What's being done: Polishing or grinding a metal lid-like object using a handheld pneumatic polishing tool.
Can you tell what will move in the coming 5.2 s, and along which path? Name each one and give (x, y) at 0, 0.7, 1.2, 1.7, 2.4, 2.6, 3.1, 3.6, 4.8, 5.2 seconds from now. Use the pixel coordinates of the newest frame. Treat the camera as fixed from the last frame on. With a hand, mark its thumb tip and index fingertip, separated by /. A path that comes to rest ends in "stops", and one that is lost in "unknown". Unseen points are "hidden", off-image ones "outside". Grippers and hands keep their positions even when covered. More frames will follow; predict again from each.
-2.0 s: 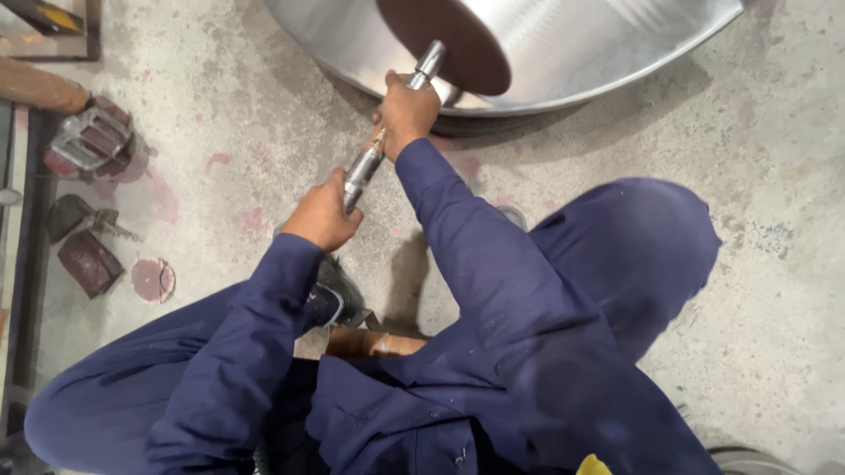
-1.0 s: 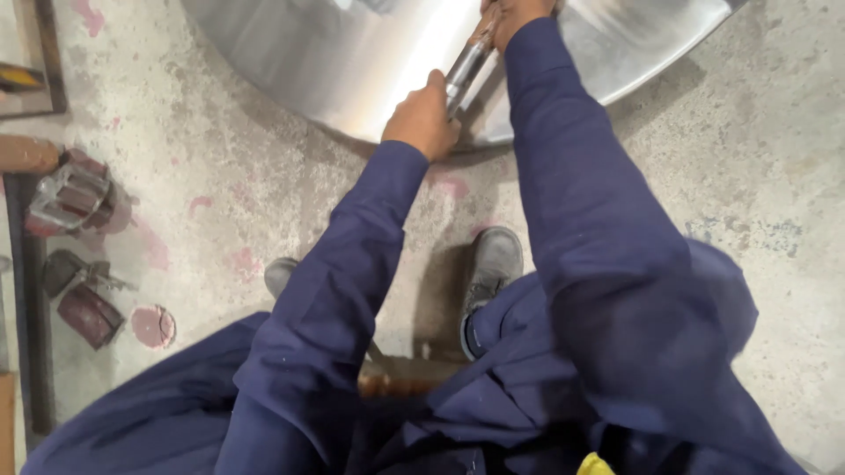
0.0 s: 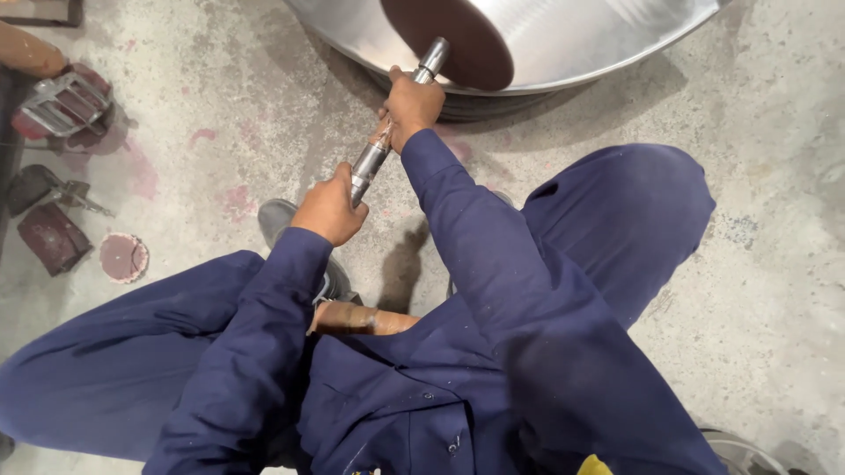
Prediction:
metal polishing tool with maroon abrasive disc: (415, 84) outside outside outside (450, 47) (487, 31) outside outside (548, 54) outside
left hand: (361, 207)/(348, 178) (449, 123)/(435, 87) (555, 28)/outside (483, 87)/(474, 57) (389, 167)/(376, 136) (413, 154)/(401, 121) (518, 53)/(511, 25) (537, 53)/(529, 24) (475, 171)/(466, 140) (556, 89)/(552, 63)
right hand: (392, 68)/(401, 78) outside outside outside (434, 43)/(428, 36) (461, 19)/(463, 26) outside outside (528, 44)/(525, 45) outside

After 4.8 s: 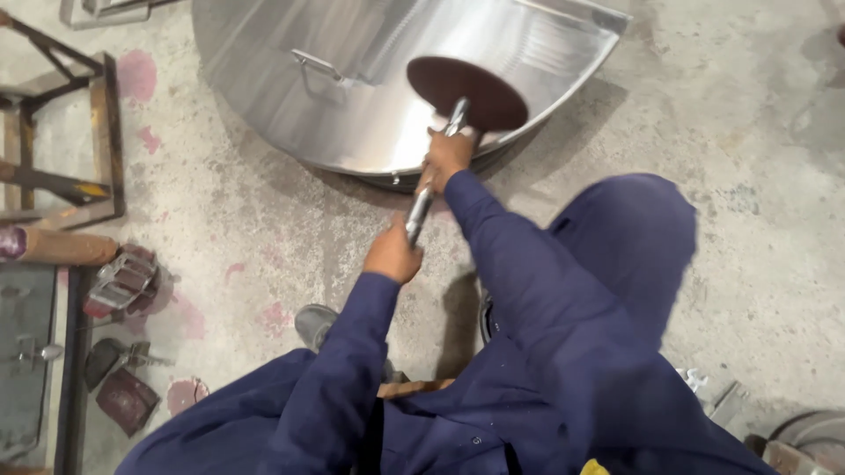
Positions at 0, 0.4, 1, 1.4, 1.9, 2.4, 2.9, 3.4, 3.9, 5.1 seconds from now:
metal polishing tool with maroon abrasive disc: (450, 132) (516, 44) (538, 43) (468, 103) (441, 144) (498, 53) (523, 44) (479, 92) (451, 132) (566, 40)
left hand: (418, 246)/(403, 221) (467, 157)/(457, 138) (486, 157)/(472, 131) (431, 217)/(416, 192) (405, 257)/(391, 232) (460, 172)/(445, 148) (495, 117)/(484, 97) (441, 206)/(427, 181) (414, 248)/(398, 220) (506, 146)/(506, 138)
right hand: (434, 128)/(433, 129) (495, 40)/(499, 50) (516, 44)/(519, 51) (449, 97)/(452, 106) (420, 138)/(423, 149) (478, 49)/(479, 59) (528, 2)/(523, 15) (459, 86)/(459, 94) (430, 127)/(433, 137) (551, 34)/(556, 42)

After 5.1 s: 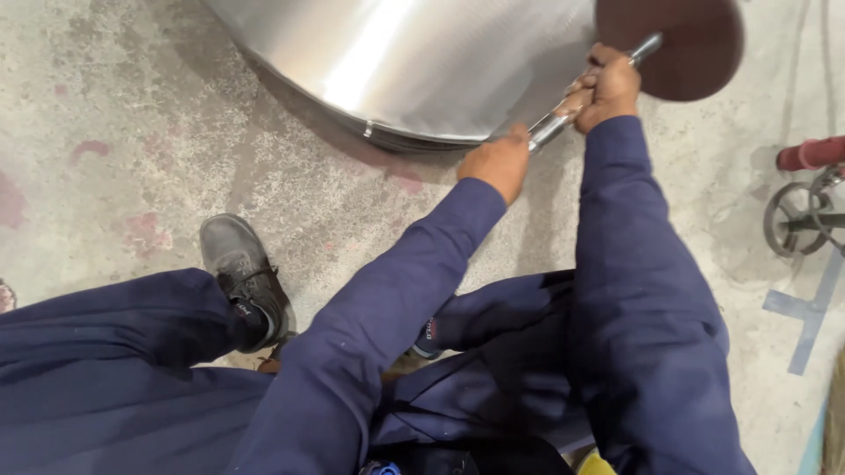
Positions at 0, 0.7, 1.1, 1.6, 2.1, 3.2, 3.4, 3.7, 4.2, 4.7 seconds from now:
metal polishing tool with maroon abrasive disc: (615, 66) (497, 90) (352, 66) (400, 91) (398, 105) (392, 103) (391, 99) (399, 93) (390, 106) (380, 112)
left hand: (513, 151)/(514, 141) (405, 204)/(402, 176) (295, 210)/(280, 161) (331, 198)/(329, 149) (322, 211)/(327, 174) (320, 208)/(321, 174) (323, 205)/(323, 171) (334, 206)/(335, 170) (323, 214)/(321, 178) (325, 224)/(322, 188)
right hand: (595, 48)/(597, 59) (476, 69)/(473, 78) (329, 76)/(339, 82) (375, 89)/(387, 85) (370, 96)/(389, 93) (371, 91)/(395, 81) (367, 87)/(389, 84) (376, 82)/(399, 73) (367, 88)/(401, 78) (360, 101)/(392, 91)

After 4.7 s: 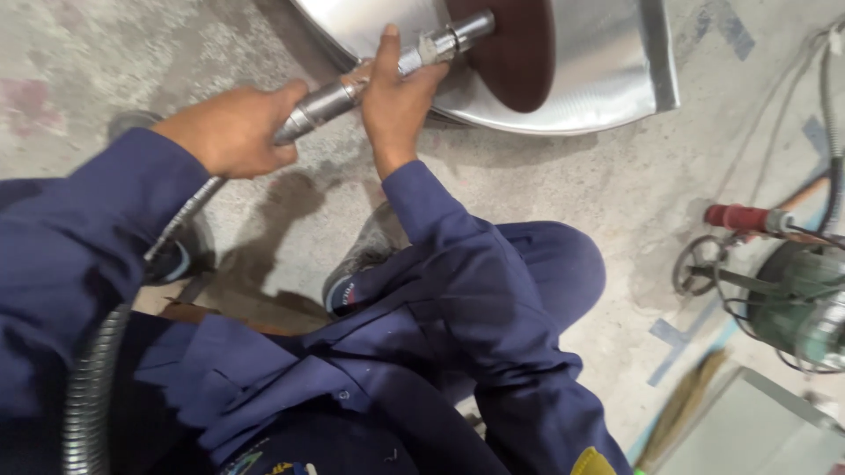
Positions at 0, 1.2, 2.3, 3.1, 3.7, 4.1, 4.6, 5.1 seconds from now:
metal polishing tool with maroon abrasive disc: (409, 58) (401, 58) (418, 52) (402, 50) (414, 49) (348, 55) (384, 29) (399, 66)
left hand: (294, 155)/(304, 110) (284, 150)/(295, 108) (291, 146)/(298, 97) (281, 151)/(287, 110) (295, 150)/(299, 105) (236, 154)/(238, 113) (261, 129)/(265, 84) (283, 159)/(290, 109)
right hand: (393, 33)/(425, 38) (382, 37)/(418, 52) (398, 26)/(436, 31) (386, 26)/(414, 37) (398, 25)/(420, 30) (330, 33)/(376, 49) (368, 1)/(402, 19) (381, 45)/(412, 56)

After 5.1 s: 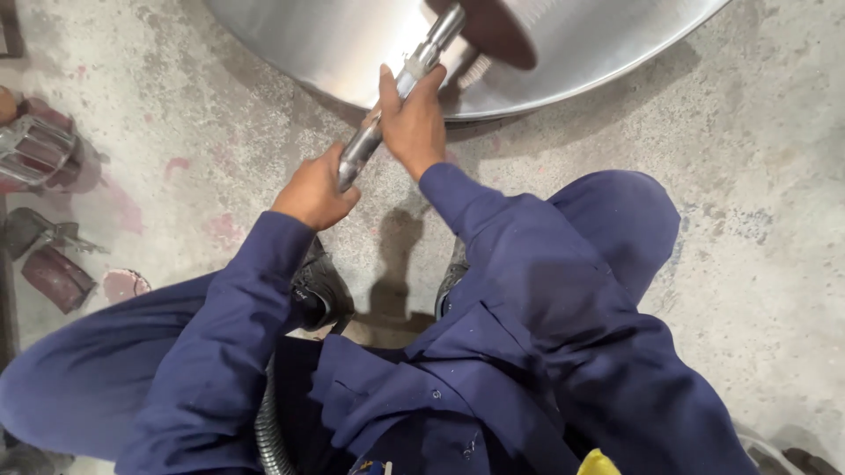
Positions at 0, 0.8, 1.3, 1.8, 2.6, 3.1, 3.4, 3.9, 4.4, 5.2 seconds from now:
metal polishing tool with maroon abrasive disc: (407, 79) (395, 97) (419, 66) (337, 118) (404, 54) (324, 111) (316, 108) (406, 39) (536, 5) (394, 118)
left hand: (354, 191)/(348, 154) (343, 208)/(337, 177) (362, 182)/(354, 153) (293, 227)/(289, 195) (346, 171)/(340, 135) (280, 220)/(274, 190) (269, 221)/(266, 192) (347, 158)/(338, 131) (496, 68)/(494, 35) (332, 225)/(330, 189)
right hand: (383, 71)/(418, 67) (369, 92)/(404, 87) (394, 63)/(425, 56) (312, 111)/(360, 104) (387, 45)/(418, 42) (297, 106)/(343, 99) (289, 109)/(335, 105) (388, 29)/(428, 26) outside (371, 112)/(406, 118)

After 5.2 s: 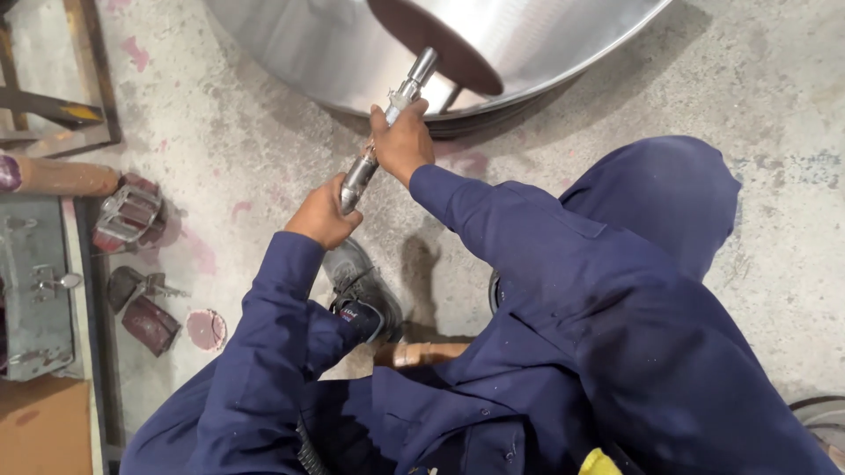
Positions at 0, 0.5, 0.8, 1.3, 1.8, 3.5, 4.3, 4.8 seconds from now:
metal polishing tool with maroon abrasive disc: (396, 111) (393, 114) (451, 36) outside (428, 80) outside (421, 118) (503, 36)
left hand: (359, 217)/(353, 187) (358, 218)/(354, 192) (415, 152)/(405, 128) (497, 48)/(483, 22) (390, 193)/(379, 165) (496, 70)/(486, 45) (374, 239)/(365, 214) (444, 164)/(433, 133)
right hand: (375, 110)/(408, 111) (372, 113)/(406, 114) (432, 33)/(463, 39) outside (408, 82)/(445, 75) unknown

